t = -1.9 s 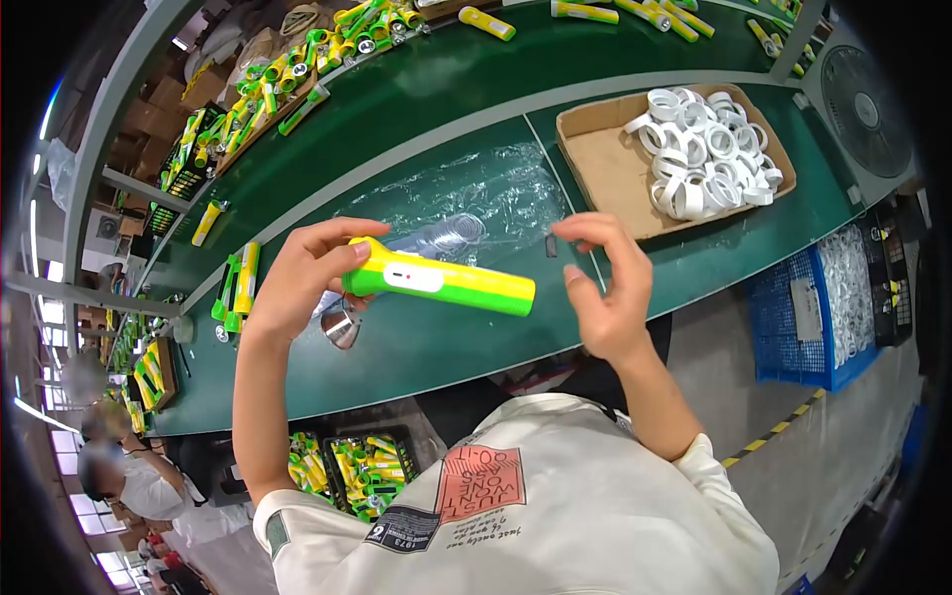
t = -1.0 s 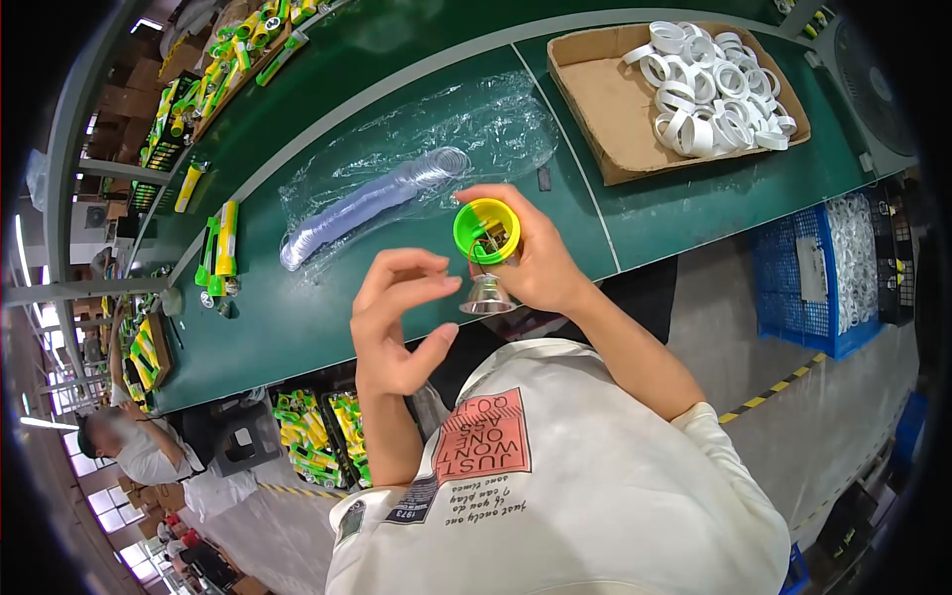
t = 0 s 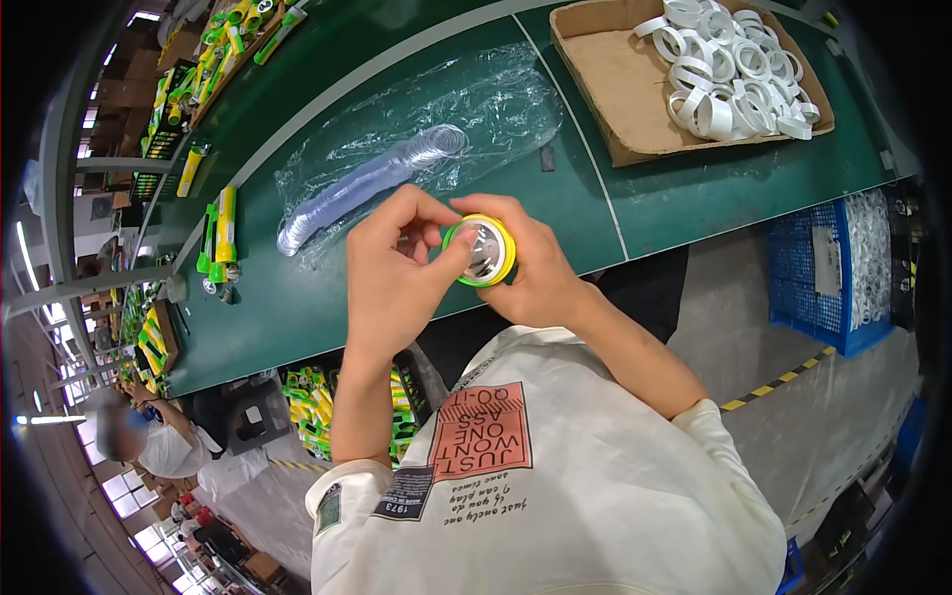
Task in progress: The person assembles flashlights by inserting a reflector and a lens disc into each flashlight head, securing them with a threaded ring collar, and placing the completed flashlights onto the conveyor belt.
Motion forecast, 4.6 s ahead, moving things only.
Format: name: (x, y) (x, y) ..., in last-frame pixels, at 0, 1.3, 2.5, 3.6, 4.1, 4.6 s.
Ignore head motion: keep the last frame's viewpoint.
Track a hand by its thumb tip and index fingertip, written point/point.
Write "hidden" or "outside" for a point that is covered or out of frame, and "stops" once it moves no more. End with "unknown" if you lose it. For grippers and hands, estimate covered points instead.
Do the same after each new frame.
left hand: (465, 235)/(447, 230) (454, 240)/(450, 225) (459, 228)/(454, 214) (466, 224)/(478, 212) (483, 283)/(488, 216) (488, 298)/(473, 218)
right hand: (472, 275)/(457, 201) (479, 278)/(469, 284) (485, 276)/(479, 272) (499, 262)/(492, 261) (501, 269)/(497, 264) (502, 271)/(510, 253)

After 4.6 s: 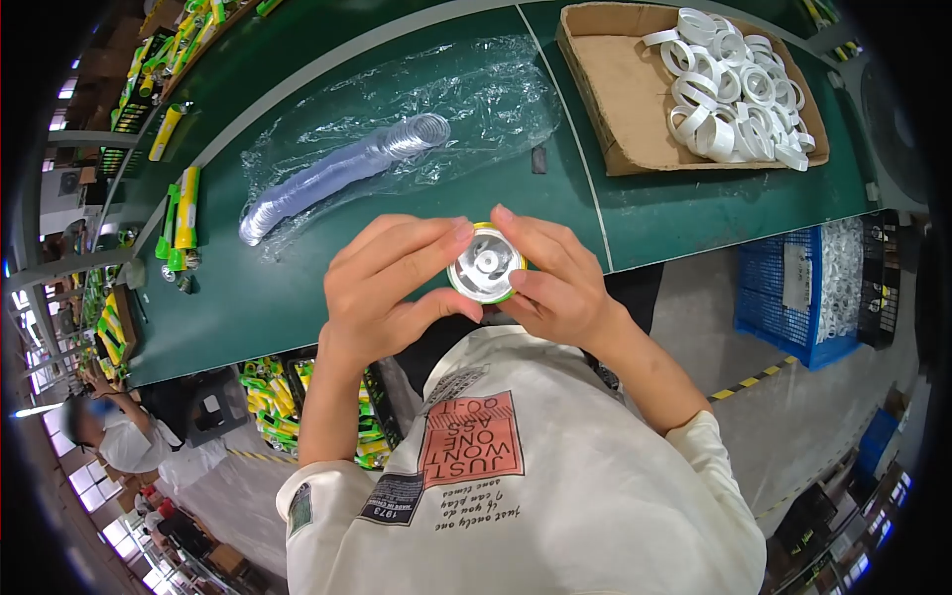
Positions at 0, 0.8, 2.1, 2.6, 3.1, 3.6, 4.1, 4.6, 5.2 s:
yellow-green flashlight body: (488, 266) (520, 284) (456, 270) (489, 246) (482, 237) (486, 247) hidden hidden hidden
white threaded ring collar: hidden hidden (389, 225) (447, 231) (457, 245) (478, 237) (480, 242) (482, 240) (493, 230)
left hand: (478, 314)/(472, 228) (466, 274)/(456, 244) (478, 268)/(487, 249) (514, 357)/(493, 281) (516, 354)/(498, 276) (510, 337)/(487, 256) (454, 308)/(493, 230) (463, 304)/(511, 230) (483, 316)/(517, 258)
right hand: (491, 283)/(508, 268) (496, 283)/(487, 291) (501, 286)/(485, 292) (504, 289)/(493, 291) (516, 278)/(507, 253) (498, 296)/(478, 267) (500, 288)/(472, 266) (500, 280)/(481, 271) (500, 282)/(486, 264)

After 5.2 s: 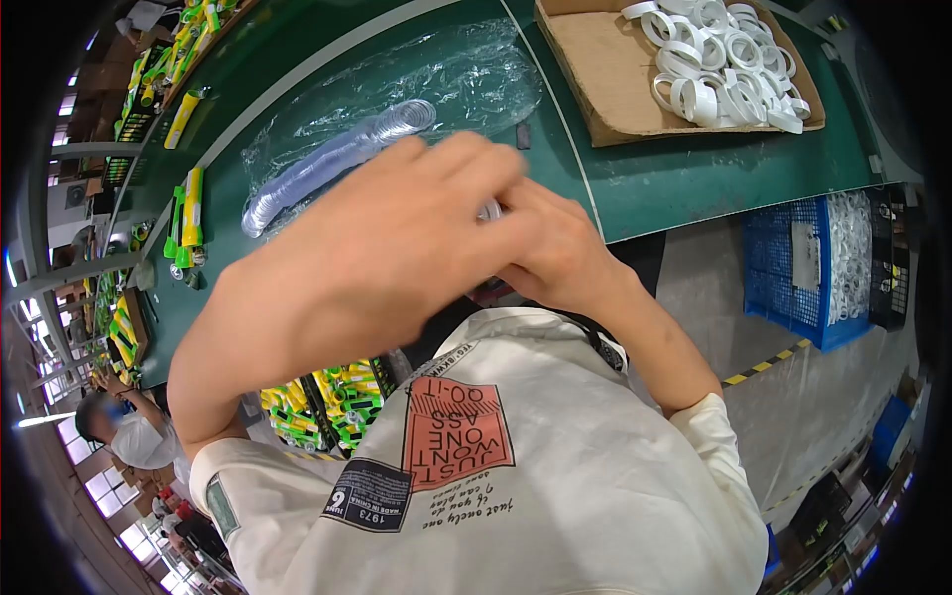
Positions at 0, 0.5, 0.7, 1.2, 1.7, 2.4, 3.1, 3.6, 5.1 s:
yellow-green flashlight body: hidden (500, 224) (471, 227) (420, 233) (452, 221) (490, 251) (385, 5) outside hidden
silver reflector cup: hidden hidden (399, 253) hidden hidden (394, 189) hidden hidden hidden
clear lens disc: hidden hidden (397, 253) hidden hidden (394, 187) hidden hidden hidden
white threaded ring collar: (489, 213) (467, 214) (429, 228) (420, 204) (411, 182) (471, 175) (383, 24) outside hidden
yellow-green flashlight body: (183, 119) (183, 119) (183, 119) (183, 119) (183, 119) (183, 119) (183, 119) (193, 90) (463, 188)
left hand: (455, 278)/(481, 215) (416, 264)/(468, 202) (385, 267)/(433, 203) (317, 212)/(327, 211) (341, 166)/(359, 188) (415, 206)/(398, 198) (295, 7)/(318, 21) (198, 95)/(182, 76) (447, 277)/(532, 213)
right hand: (478, 249)/(457, 228) (463, 254)/(448, 240) (437, 263)/(446, 201) (448, 247)/(443, 222) (430, 294)/(430, 263) (455, 342)/(431, 309) (528, 207)/(531, 195) (529, 216)/(521, 200) (443, 226)/(456, 146)

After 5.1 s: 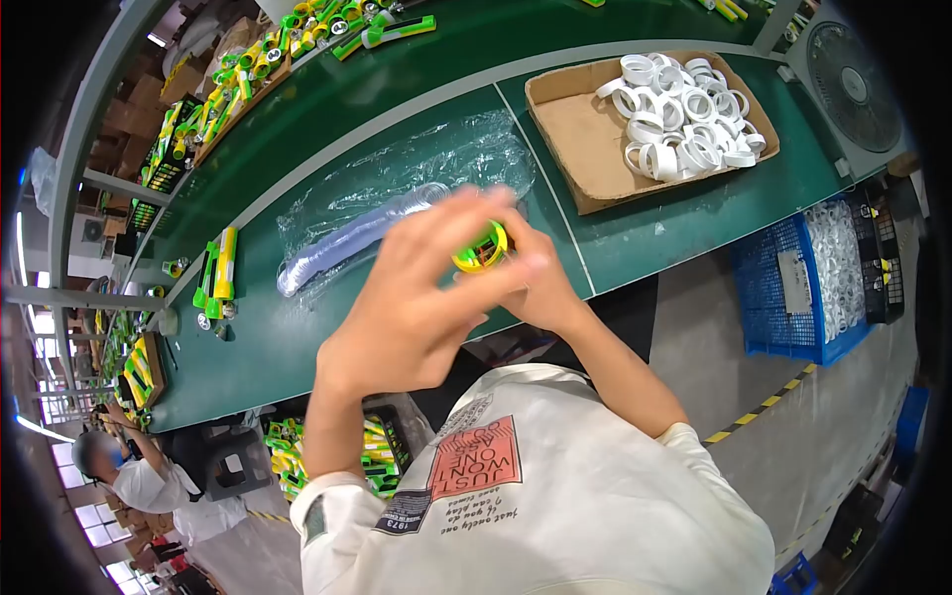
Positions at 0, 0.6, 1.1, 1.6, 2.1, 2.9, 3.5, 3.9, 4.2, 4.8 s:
yellow-green flashlight body: (480, 247) (499, 248) stops
silver reflector cup: hidden (491, 239) (492, 248) (498, 255) stops
left hand: (473, 306)/(527, 251) (481, 269)/(483, 250) (483, 281)/(493, 258) (482, 284)/(496, 260) (478, 282)/(499, 255) (482, 284)/(487, 258) (434, 204)/(440, 180) (435, 221)/(433, 202) (429, 224)/(433, 209) (429, 214)/(430, 211)
right hand: (465, 278)/(474, 217) (471, 278)/(484, 219) (477, 283)/(489, 215) (480, 283)/(506, 237) (484, 282)/(504, 237) (484, 276)/(490, 262) stops

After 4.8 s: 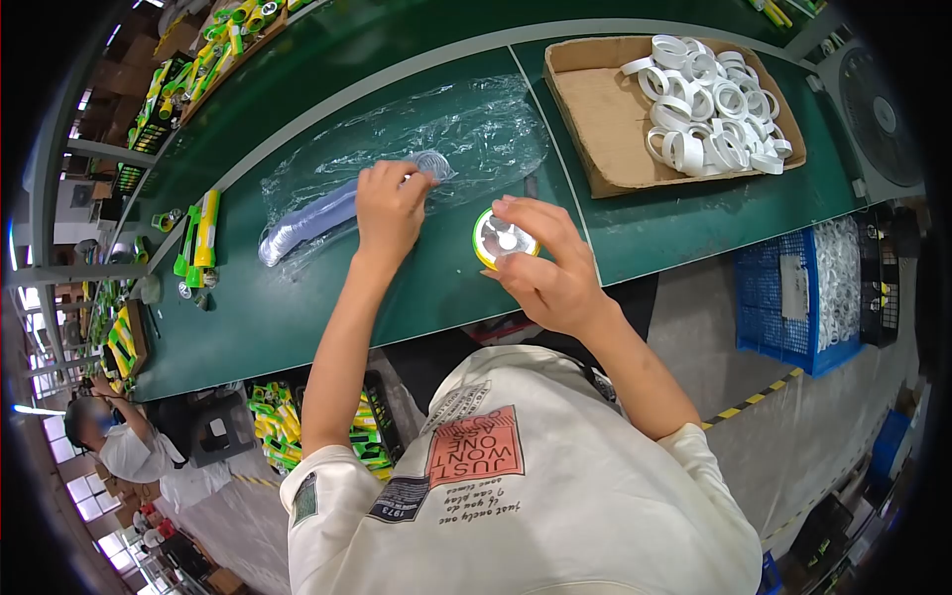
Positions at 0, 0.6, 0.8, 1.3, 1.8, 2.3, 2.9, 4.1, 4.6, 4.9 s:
yellow-green flashlight body: (504, 242) (504, 243) (506, 249) (507, 250) (526, 268) (520, 262) (538, 256) (543, 247) stops
clear lens disc: (428, 168) (496, 238) (505, 243) (507, 246) (511, 255) (501, 251) (521, 245) hidden hidden hidden
white threaded ring collar: hidden hidden hidden hidden hidden (701, 156) (534, 209) (534, 246) (528, 258) (523, 261)
left hand: (426, 184)/(428, 182) (480, 233)/(474, 215) (493, 239)/(488, 215) (496, 243)/(495, 215) (505, 247)/(482, 227) (680, 139)/(706, 145) (523, 257)/(531, 222) (524, 305)/(524, 250) (499, 279)/(547, 225) (493, 277)/(550, 234)
right hand: (492, 267)/(504, 260) (495, 269)/(505, 261) (492, 273)/(521, 245) (493, 277)/(518, 238) (504, 282)/(509, 280) (509, 279)/(514, 276) (511, 273)/(509, 270) (514, 273)/(516, 253) (514, 280)/(501, 254) (512, 280)/(505, 256)

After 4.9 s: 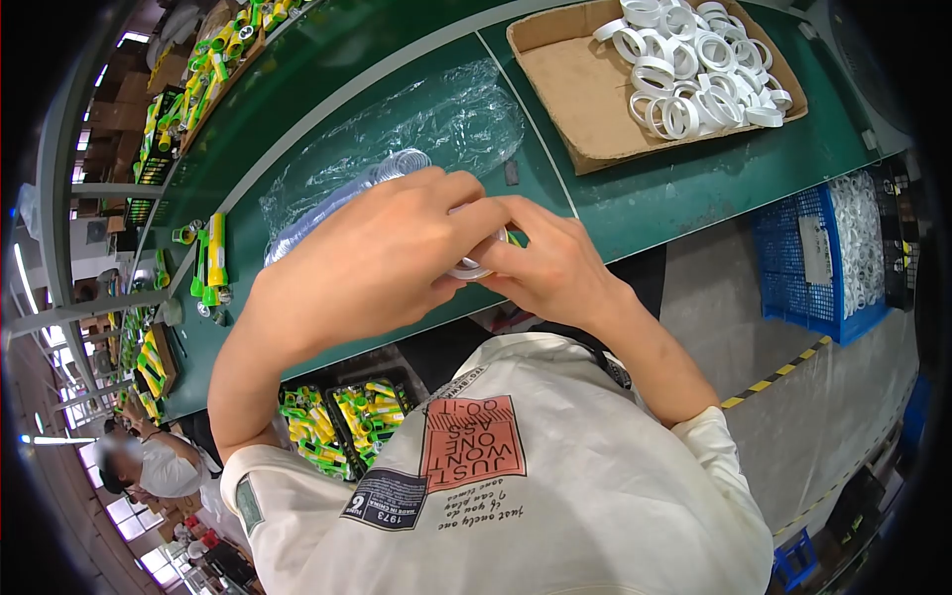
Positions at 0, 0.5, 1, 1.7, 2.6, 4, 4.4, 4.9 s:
yellow-green flashlight body: (513, 239) (512, 237) (514, 239) (515, 237) (514, 235) (432, 258) (465, 332) (463, 341)
silver reflector cup: hidden hidden hidden hidden hidden (387, 235) (397, 253) (411, 278)
clear lens disc: hidden hidden hidden hidden hidden (386, 235) (396, 252) (411, 277)
white threaded ring collar: (478, 254) (481, 242) (479, 244) (479, 247) (483, 240) (396, 235) (412, 275) (413, 282)
left hand: (452, 274)/(501, 223) (448, 282)/(479, 217) (453, 269)/(487, 206) (447, 269)/(494, 227) (460, 285)/(492, 210) (418, 220)/(390, 216) (411, 249)/(412, 251) (440, 286)/(421, 274)
right hand: (484, 272)/(465, 250) (478, 270)/(464, 248) (480, 271)/(464, 249) (481, 268)/(463, 248) (475, 268)/(460, 245) (428, 273)/(425, 227) (435, 368)/(426, 336) (438, 371)/(430, 344)

